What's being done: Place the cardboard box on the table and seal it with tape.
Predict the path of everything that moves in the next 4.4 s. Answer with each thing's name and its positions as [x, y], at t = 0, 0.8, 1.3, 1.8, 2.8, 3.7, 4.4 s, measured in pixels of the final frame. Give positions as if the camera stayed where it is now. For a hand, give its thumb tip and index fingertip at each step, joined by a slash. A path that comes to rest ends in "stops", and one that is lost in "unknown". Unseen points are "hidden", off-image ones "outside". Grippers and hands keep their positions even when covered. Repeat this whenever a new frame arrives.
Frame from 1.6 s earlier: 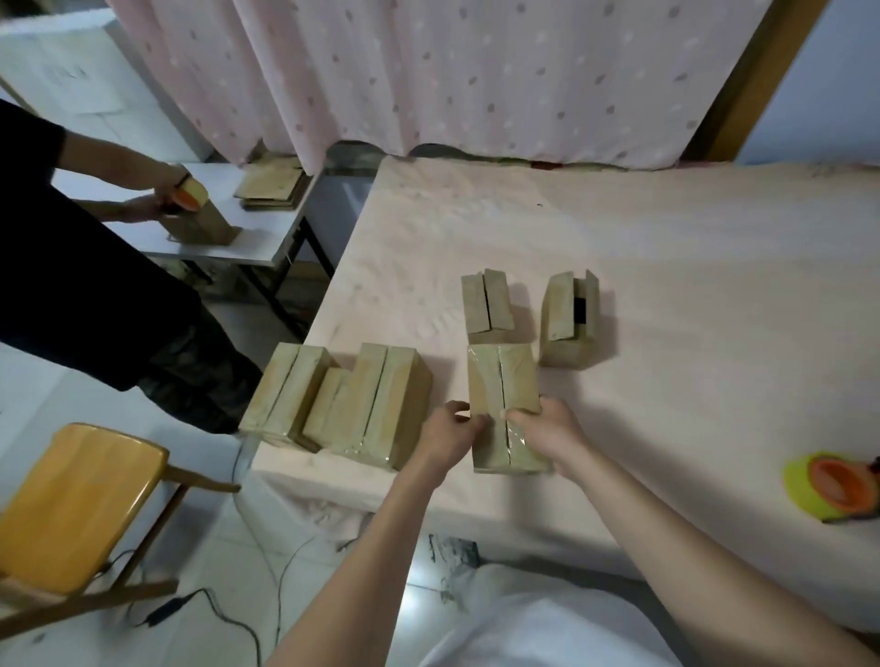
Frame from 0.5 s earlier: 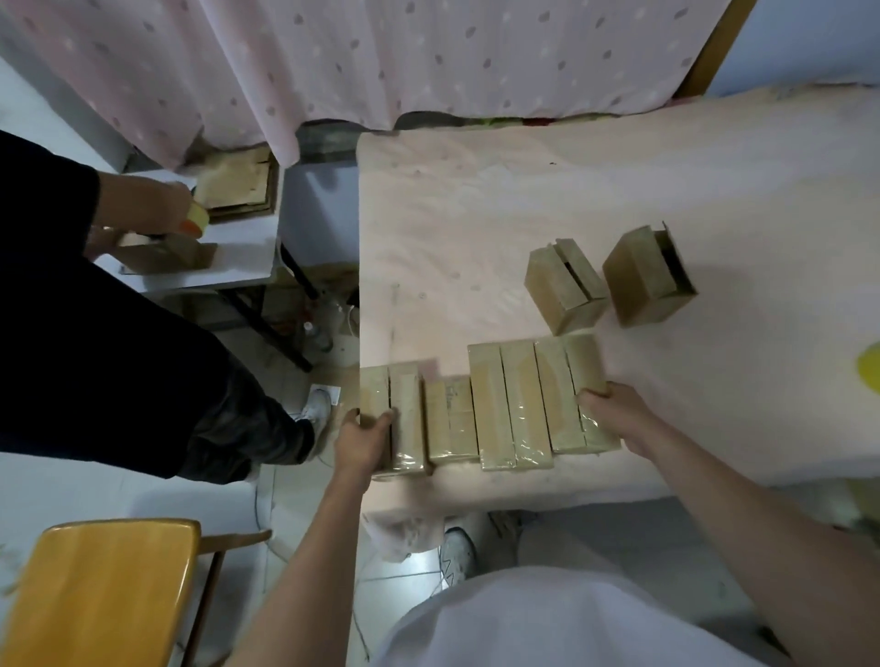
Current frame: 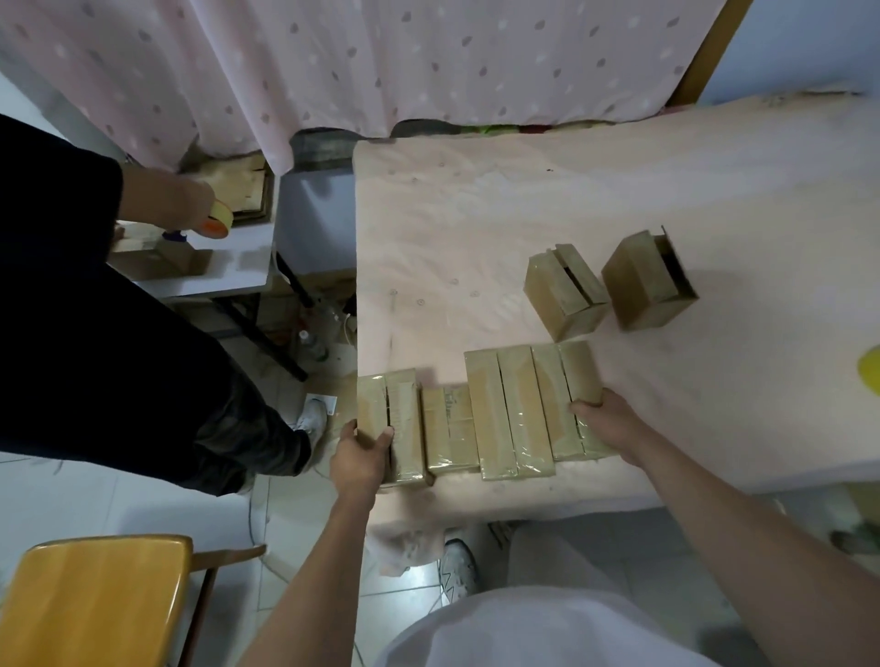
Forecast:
small cardboard box with handwriting: [565, 292] [565, 292] [567, 279] [554, 280] [645, 247] outside outside
medium cardboard box: [648, 279] [648, 279] [650, 279] [633, 283] [722, 247] outside outside
left hand: [390, 427]/[362, 423] [575, 308]/[553, 290] [676, 282]/[644, 276] [630, 281]/[597, 262] [700, 250]/[670, 217] outside outside
right hand: [573, 407]/[573, 402] [631, 308]/[640, 298] [729, 268]/[727, 247] [692, 256]/[695, 236] [741, 230]/[755, 184] outside outside

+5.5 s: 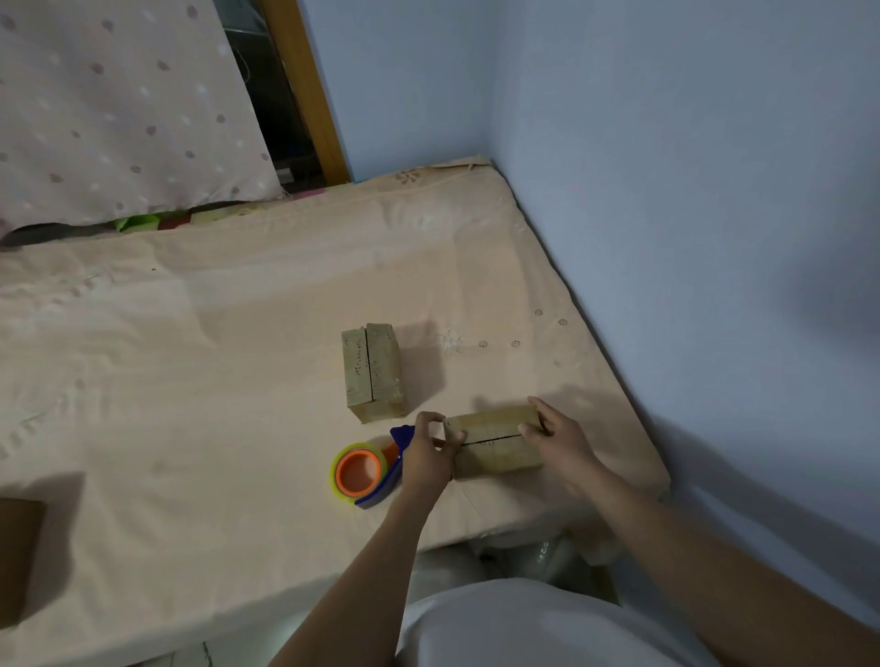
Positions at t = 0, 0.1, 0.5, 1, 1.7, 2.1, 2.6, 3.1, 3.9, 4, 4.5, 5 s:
medium cardboard box: [495, 441] [499, 444] [485, 452] [485, 453] [489, 463] stops
blue and orange tape dispenser: [371, 468] [371, 468] [366, 469] [379, 447] [449, 438] [462, 439] [461, 441] [462, 440] [474, 439] [472, 437] [451, 450] [453, 448]
left hand: [464, 429]/[445, 421] [467, 429]/[448, 422] [416, 434]/[407, 436] [370, 462]/[367, 466] [457, 407]/[440, 423] [473, 412]/[443, 429] [471, 413]/[443, 428] [472, 415]/[441, 428] [489, 414]/[448, 433] [492, 414]/[449, 432] [468, 421]/[428, 442] [472, 421]/[433, 439]
right hand: [520, 426]/[530, 399] [528, 432]/[538, 406] [512, 436]/[526, 415] [513, 434]/[527, 415] [511, 427]/[522, 412] [510, 431]/[503, 431] [512, 434]/[505, 428] [516, 432]/[516, 430] [537, 424]/[543, 428] [540, 425]/[545, 429] [544, 437]/[543, 435] [542, 436]/[533, 438]

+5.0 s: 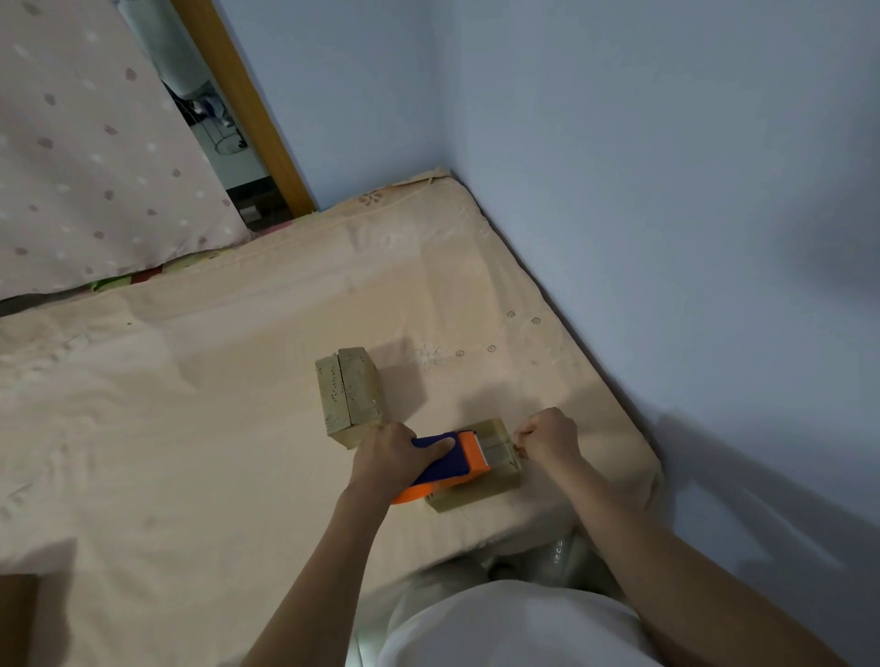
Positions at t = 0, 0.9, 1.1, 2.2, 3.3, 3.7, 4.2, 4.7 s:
blue and orange tape dispenser: [435, 465] [438, 468] [437, 469] [412, 470] [405, 474] [380, 484] [382, 480] [370, 486]
left hand: [448, 435]/[412, 458] [450, 439]/[415, 460] [451, 441]/[415, 459] [426, 446]/[384, 455] [419, 451]/[379, 465] [396, 459]/[356, 474] [398, 455]/[357, 468] [386, 462]/[348, 482]
right hand: [523, 440]/[514, 443] [508, 436]/[513, 447] [491, 445]/[505, 452] [495, 445]/[511, 446] [497, 508]/[489, 471] [480, 489]/[483, 445] [457, 506]/[443, 468] [466, 512]/[445, 476]

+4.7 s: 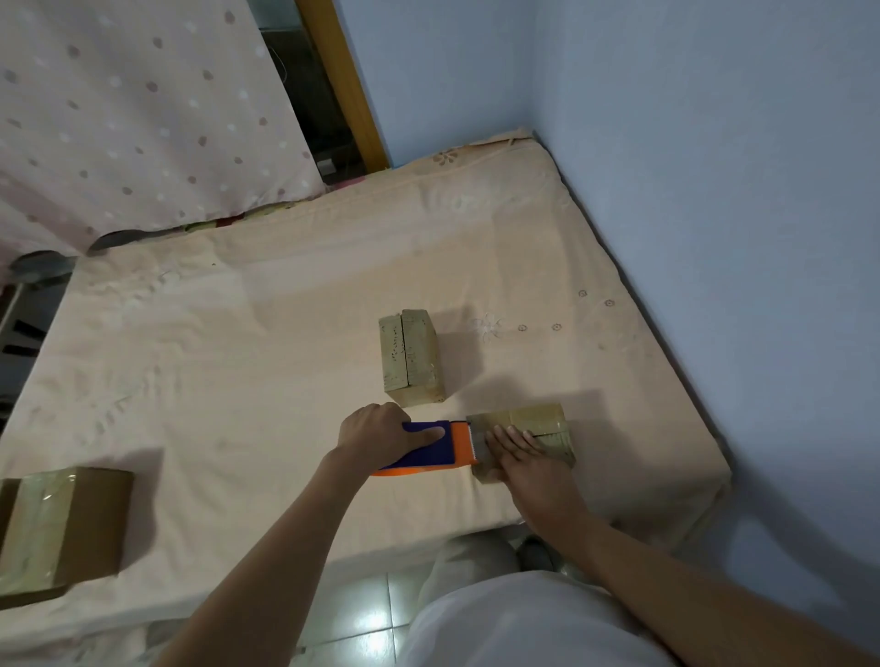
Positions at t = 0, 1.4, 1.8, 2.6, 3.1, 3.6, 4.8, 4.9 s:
medium cardboard box: [521, 440] [519, 437] [521, 439] [510, 440] [517, 441] [520, 441] [507, 425] [509, 424]
blue and orange tape dispenser: [422, 447] [395, 467] [392, 473] [392, 473] [392, 473] [392, 473] [392, 473] [398, 463]
left hand: [440, 426]/[400, 439] [432, 452]/[415, 452] [467, 447]/[464, 449] [460, 438]/[471, 442] [494, 424]/[477, 438] [507, 444]/[473, 433] [448, 418]/[451, 418] [422, 439]/[413, 437]
right hand: [511, 487]/[494, 449] [490, 482]/[495, 469] [498, 512]/[497, 463] [508, 417]/[521, 383] [540, 422]/[552, 442] [524, 413]/[534, 384] [512, 425]/[521, 430] [511, 426]/[520, 430]

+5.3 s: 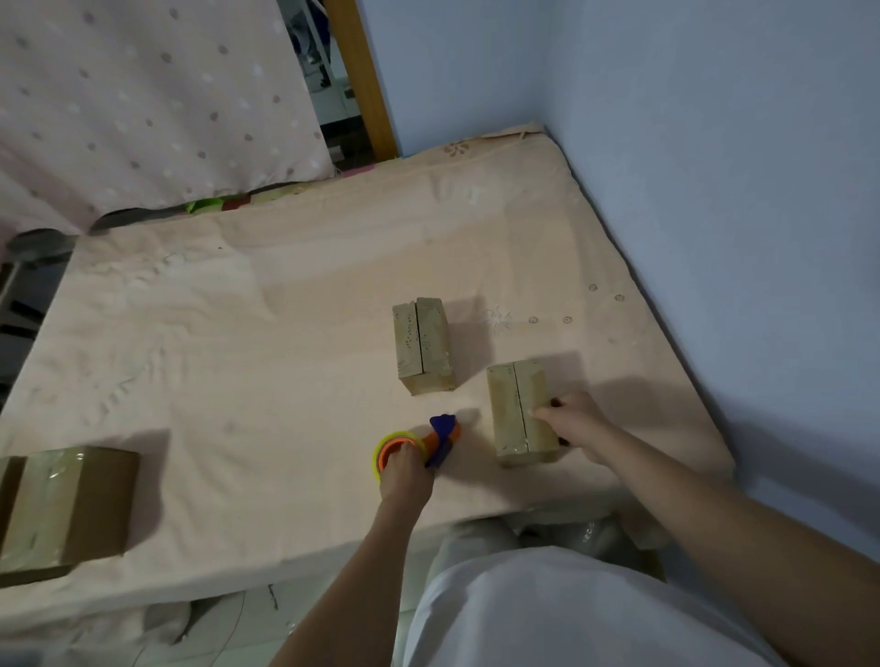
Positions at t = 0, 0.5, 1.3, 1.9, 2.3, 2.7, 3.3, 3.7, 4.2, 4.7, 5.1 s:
blue and orange tape dispenser: [415, 447] [443, 428] [471, 429] [448, 444] [465, 450] [465, 454] [462, 457] [466, 461] [461, 461] [429, 460] [449, 455]
left hand: [430, 462]/[418, 469] [429, 409]/[422, 435] [470, 417]/[456, 426] [446, 426]/[422, 448] [461, 428]/[438, 450] [461, 431]/[442, 451] [460, 436]/[440, 456] [465, 441]/[444, 459] [459, 441]/[439, 459] [430, 439]/[410, 457] [461, 433]/[433, 434]
right hand: [530, 409]/[532, 414] [521, 389]/[515, 393] [521, 415]/[522, 415] [565, 429]/[570, 438] [576, 434]/[576, 447] [572, 439]/[574, 452] [558, 458]/[581, 435] [575, 438]/[581, 455] [531, 441]/[558, 435] [531, 441]/[556, 437] [527, 439]/[551, 435]

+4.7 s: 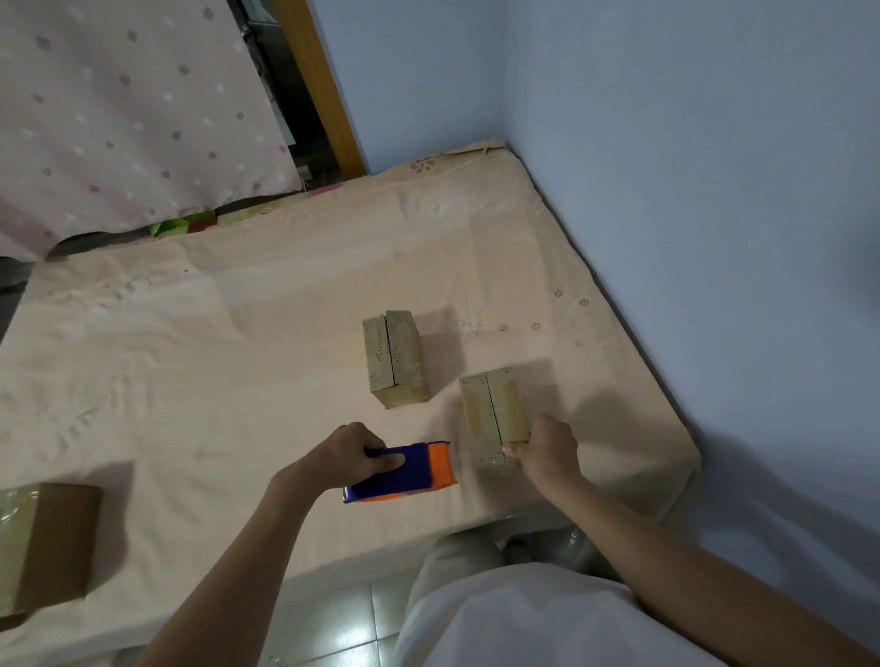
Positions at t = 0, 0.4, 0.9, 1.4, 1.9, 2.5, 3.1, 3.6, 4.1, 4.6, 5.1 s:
medium cardboard box: [495, 419] [494, 419] [494, 418] [494, 420] [495, 419] [494, 416] [492, 416] [490, 415] [489, 397] [492, 426] [490, 428]
blue and orange tape dispenser: [399, 470] [418, 463] [386, 443] [382, 457] stops
left hand: [403, 450]/[384, 470] [434, 442]/[406, 445] [408, 442]/[392, 455] [460, 452]/[464, 459] [474, 467]/[474, 461] [482, 437]/[481, 449] [490, 439]/[477, 458] [483, 441]/[472, 456] [450, 373]/[462, 386] [449, 392]/[462, 395] [451, 403]/[463, 396]
right hand: [504, 445]/[527, 440] [500, 443]/[522, 438] [504, 443]/[529, 439] [501, 445]/[527, 439] [504, 442]/[530, 439] [515, 427]/[536, 452] [511, 436]/[537, 458] [504, 434]/[520, 448] [516, 361]/[516, 393] [528, 388]/[512, 387] [515, 390]/[506, 386]

